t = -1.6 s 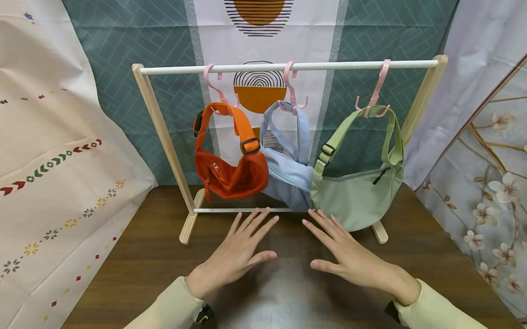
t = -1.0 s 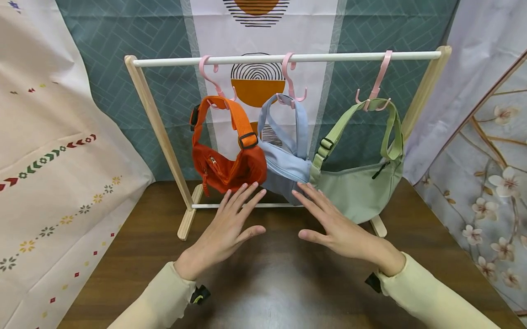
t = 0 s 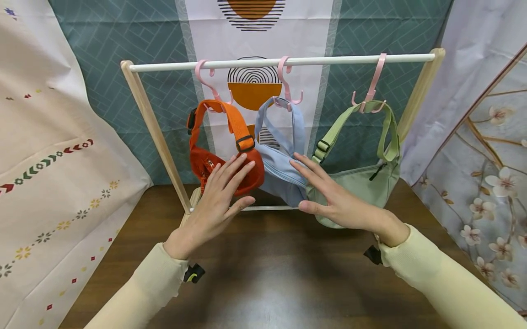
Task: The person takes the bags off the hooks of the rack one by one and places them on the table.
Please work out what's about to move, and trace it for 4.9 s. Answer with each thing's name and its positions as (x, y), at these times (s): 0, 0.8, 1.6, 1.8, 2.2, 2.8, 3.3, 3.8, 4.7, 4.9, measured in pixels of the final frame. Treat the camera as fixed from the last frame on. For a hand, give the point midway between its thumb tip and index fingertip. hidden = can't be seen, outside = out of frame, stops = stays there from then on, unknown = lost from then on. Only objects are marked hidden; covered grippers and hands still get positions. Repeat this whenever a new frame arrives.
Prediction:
orange waist bag: (226, 174) (226, 174) (226, 174) (226, 174) (226, 174) (226, 174) (227, 184) (227, 179) (240, 183) (243, 185)
left hand: (250, 180) (226, 121) (218, 71) stops
right hand: (292, 182) (279, 163) (267, 154) (261, 146) (249, 135) (235, 122) (231, 110) (227, 106) (216, 104) (217, 106)

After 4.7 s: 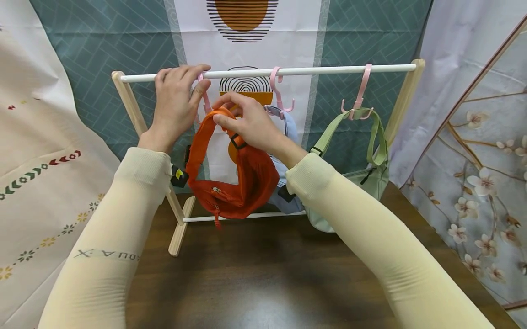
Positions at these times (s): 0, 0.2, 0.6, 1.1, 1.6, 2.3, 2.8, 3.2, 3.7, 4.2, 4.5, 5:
orange waist bag: (236, 190) (238, 192) (241, 192) (243, 195) (240, 195) (219, 184) (213, 179) (206, 178) (205, 189) (190, 205) (182, 211) (174, 221)
left hand: (208, 74) (206, 72) (188, 94) (201, 176) (194, 168) (163, 139) (160, 123) (147, 121) (140, 144) (128, 171) (121, 181) (116, 192)
right hand: (210, 113) (212, 115) (218, 113) (221, 114) (240, 114) (253, 145) (245, 167) (255, 175) (260, 177) (252, 190) (244, 197) (231, 211)

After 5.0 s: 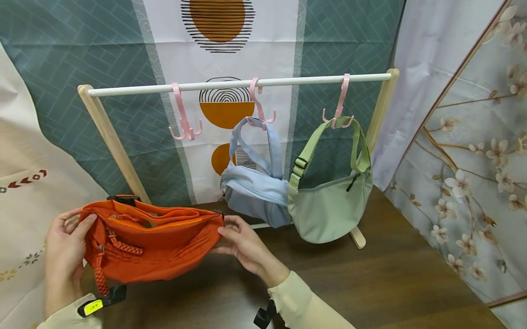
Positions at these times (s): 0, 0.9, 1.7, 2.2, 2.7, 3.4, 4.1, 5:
orange waist bag: (151, 242) (158, 257) (157, 261) stops
right hand: (215, 225) (211, 243) (212, 250) (208, 253) (209, 251) (222, 220) (262, 196) (281, 182)

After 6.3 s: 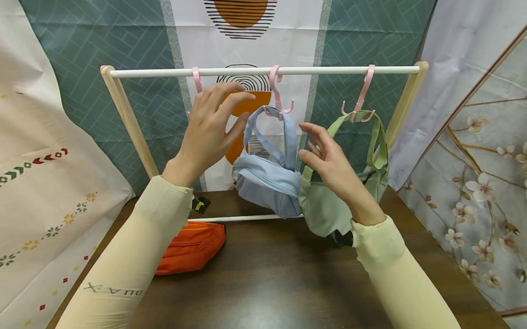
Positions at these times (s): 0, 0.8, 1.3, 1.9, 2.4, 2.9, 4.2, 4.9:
light blue bag: (268, 184) (268, 184) (268, 184) (269, 188) (270, 193) (279, 192) (273, 201) (271, 201)
left hand: (247, 105) (279, 77) (281, 75) (283, 74) (284, 75) (284, 75) (256, 91) (235, 174)
right hand: (298, 137) (291, 121) (287, 118) (282, 130) (290, 129) (292, 119) (280, 125) (280, 126)

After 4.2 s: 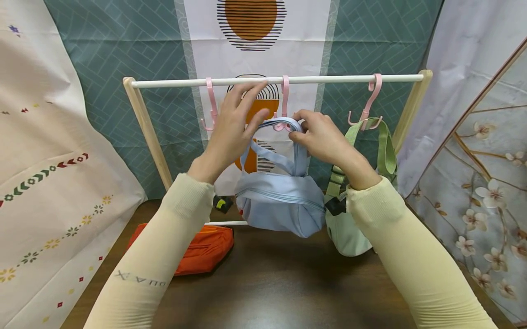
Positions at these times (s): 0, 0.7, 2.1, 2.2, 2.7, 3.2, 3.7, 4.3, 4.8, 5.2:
light blue bag: (281, 203) (278, 204) (272, 205) (270, 204) (260, 206) (260, 213) (266, 217) (276, 222) (279, 234) (278, 237)
left hand: (265, 99) (244, 178) (250, 174) (248, 174) (230, 176) (231, 178) (235, 185) (249, 193) (254, 203) (254, 207)
right hand: (288, 131) (287, 131) (294, 137) (293, 138) (282, 181) (281, 188) (288, 185) (297, 189) (297, 200) (297, 204)

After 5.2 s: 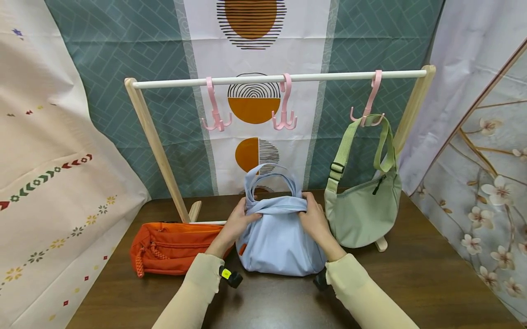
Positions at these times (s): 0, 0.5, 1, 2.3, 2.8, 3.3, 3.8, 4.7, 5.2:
light blue bag: (280, 236) (279, 237) (278, 237) (277, 245) stops
left hand: (256, 206) (252, 208) (250, 210) (251, 213) (251, 213) (257, 204) (261, 194) (274, 171) (289, 157)
right hand: (299, 203) (293, 204) (289, 207) (287, 210) (284, 211) (274, 206) (277, 193) (300, 172) (327, 145)

